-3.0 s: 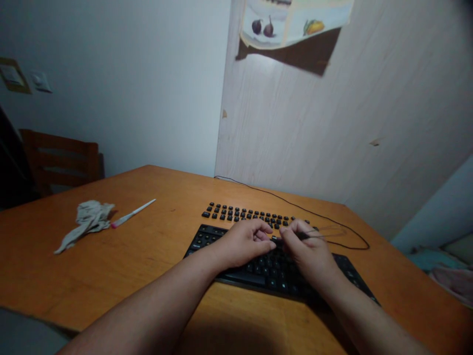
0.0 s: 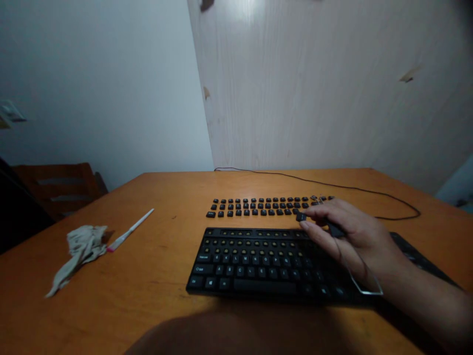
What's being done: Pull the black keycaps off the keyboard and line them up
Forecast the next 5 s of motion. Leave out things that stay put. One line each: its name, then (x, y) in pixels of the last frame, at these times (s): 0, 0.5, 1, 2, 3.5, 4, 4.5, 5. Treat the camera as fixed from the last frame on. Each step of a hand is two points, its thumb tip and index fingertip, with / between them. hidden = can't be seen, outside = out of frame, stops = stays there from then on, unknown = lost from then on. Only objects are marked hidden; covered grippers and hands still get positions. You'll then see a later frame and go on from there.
wire keycap puller with black handle: (336, 231) (340, 230) (336, 227) (326, 205) (317, 209) (317, 209) (323, 201) (388, 203)
black keycap: (301, 217) (304, 217) (304, 214) (312, 207) (304, 209) stops
right hand: (310, 226)/(305, 216) (310, 225)/(305, 216) (312, 224)/(305, 215) (317, 212)/(314, 212) (309, 212)/(307, 210) (309, 211)/(304, 209) (314, 203)/(310, 202) (367, 201)/(364, 208)

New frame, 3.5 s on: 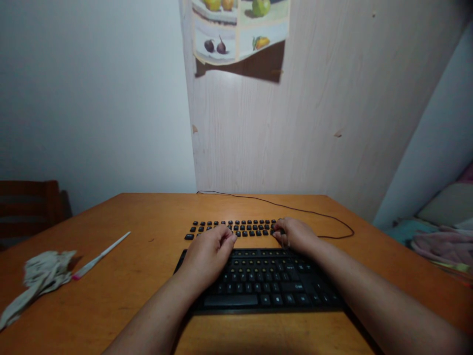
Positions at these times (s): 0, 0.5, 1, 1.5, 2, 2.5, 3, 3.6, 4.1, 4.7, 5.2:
wire keycap puller with black handle: (283, 232) (283, 232) (286, 225) (330, 226) (323, 226) stops
left hand: (235, 237)/(232, 246) (236, 238)/(233, 247) (237, 238)/(234, 247) (243, 234)/(237, 242) (262, 226)/(259, 229) (265, 227)/(266, 228) (276, 231)/(267, 228) (277, 232)/(272, 230) (275, 234)/(270, 231) (267, 222)/(265, 221) (272, 223)/(272, 220)
right hand: (277, 235)/(275, 233) (277, 233)/(273, 232) (280, 226)/(277, 225) (316, 224)/(316, 230) stops

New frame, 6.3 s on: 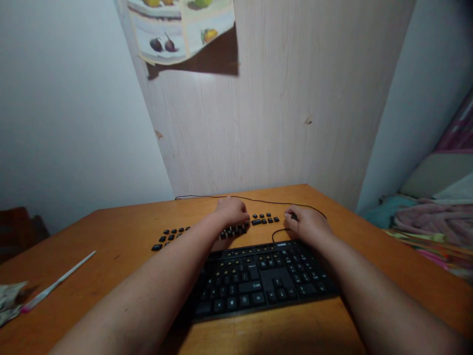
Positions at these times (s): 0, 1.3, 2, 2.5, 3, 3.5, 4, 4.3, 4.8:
wire keycap puller with black handle: (293, 216) (263, 233) (251, 253) (247, 255) (250, 254) (252, 250) (250, 252) stops
left hand: (248, 217)/(245, 217) (213, 246)/(214, 248) (220, 259)/(219, 257) (220, 261)/(219, 260) stops
right hand: (287, 216)/(286, 218) (248, 238)/(252, 245) (238, 261)/(241, 270) (232, 261)/(238, 270) (240, 259)/(245, 264) (240, 256)/(248, 263) (241, 258)/(246, 262) stops

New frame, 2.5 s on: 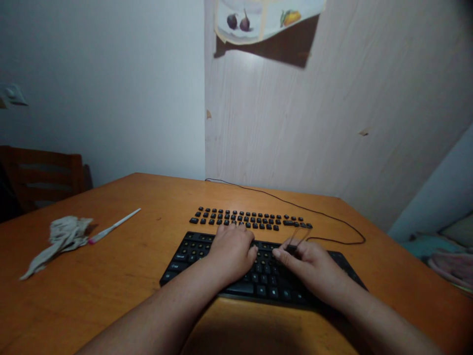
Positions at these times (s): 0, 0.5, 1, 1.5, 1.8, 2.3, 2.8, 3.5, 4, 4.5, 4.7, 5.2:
wire keycap puller with black handle: (292, 250) (291, 250) (293, 247) (290, 248) (288, 247) (288, 245) (292, 248) (295, 246) (309, 235) (302, 242) (305, 245) (289, 256)
left hand: (258, 248)/(253, 247) (258, 249)/(252, 247) (258, 248)/(253, 246) (258, 248)/(252, 247) (258, 248)/(252, 247) (259, 248)/(252, 247) (258, 248)/(252, 248) (258, 249)/(252, 246) (268, 250)/(270, 240) (278, 254)/(277, 247) (274, 253)/(272, 245) (272, 246)/(269, 240)
right hand: (277, 252)/(278, 262) (280, 252)/(283, 257) (279, 249)/(286, 258) (279, 251)/(283, 257) (277, 253)/(282, 258) (279, 252)/(281, 255) (277, 252)/(281, 257) (284, 247)/(289, 253) (290, 235)/(297, 243) (284, 239)/(286, 247) (287, 239)/(280, 232) (278, 254)/(273, 246)

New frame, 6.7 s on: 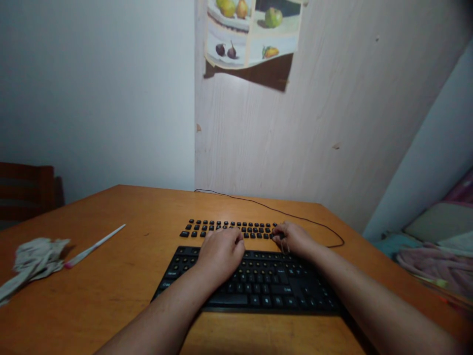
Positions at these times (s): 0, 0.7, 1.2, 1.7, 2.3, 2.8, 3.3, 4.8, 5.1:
wire keycap puller with black handle: (282, 235) (306, 224) (313, 236) (309, 242) (307, 240) (307, 239) (313, 234) (294, 268) (294, 269)
left hand: (241, 242)/(242, 246) (243, 246)/(243, 249) (247, 251)/(245, 254) (251, 255)/(246, 256) (268, 273)/(273, 274) (270, 278)/(281, 274) (273, 280)/(280, 273) (285, 307)/(283, 270) (288, 330)/(281, 270)
right hand: (277, 239)/(274, 236) (291, 222)/(286, 228) (297, 238)/(297, 240) (294, 242)/(293, 251) (295, 242)/(295, 245) (295, 241)/(290, 243) (300, 233)/(300, 238) (284, 281)/(281, 271) (285, 282)/(281, 271)

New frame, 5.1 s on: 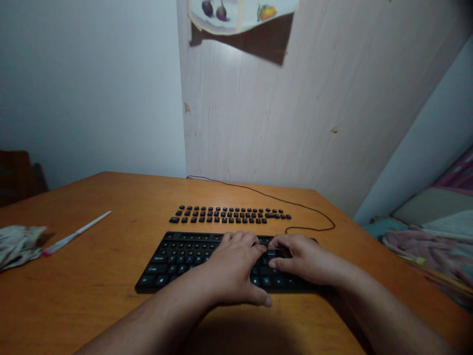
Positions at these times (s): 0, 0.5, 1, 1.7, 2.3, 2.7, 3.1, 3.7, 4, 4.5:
wire keycap puller with black handle: (283, 251) (282, 248) (282, 248) (288, 251) (289, 251) (287, 252) (285, 249) (287, 241) (287, 240) (292, 239)
right hand: (274, 264)/(270, 254) (273, 256)/(273, 254) (273, 255)/(273, 254) (284, 264)/(273, 253) (286, 266)/(273, 256) (283, 265)/(273, 259) (278, 258)/(275, 256) (277, 248)/(278, 247) (284, 225)/(281, 242) (285, 235)/(278, 239)

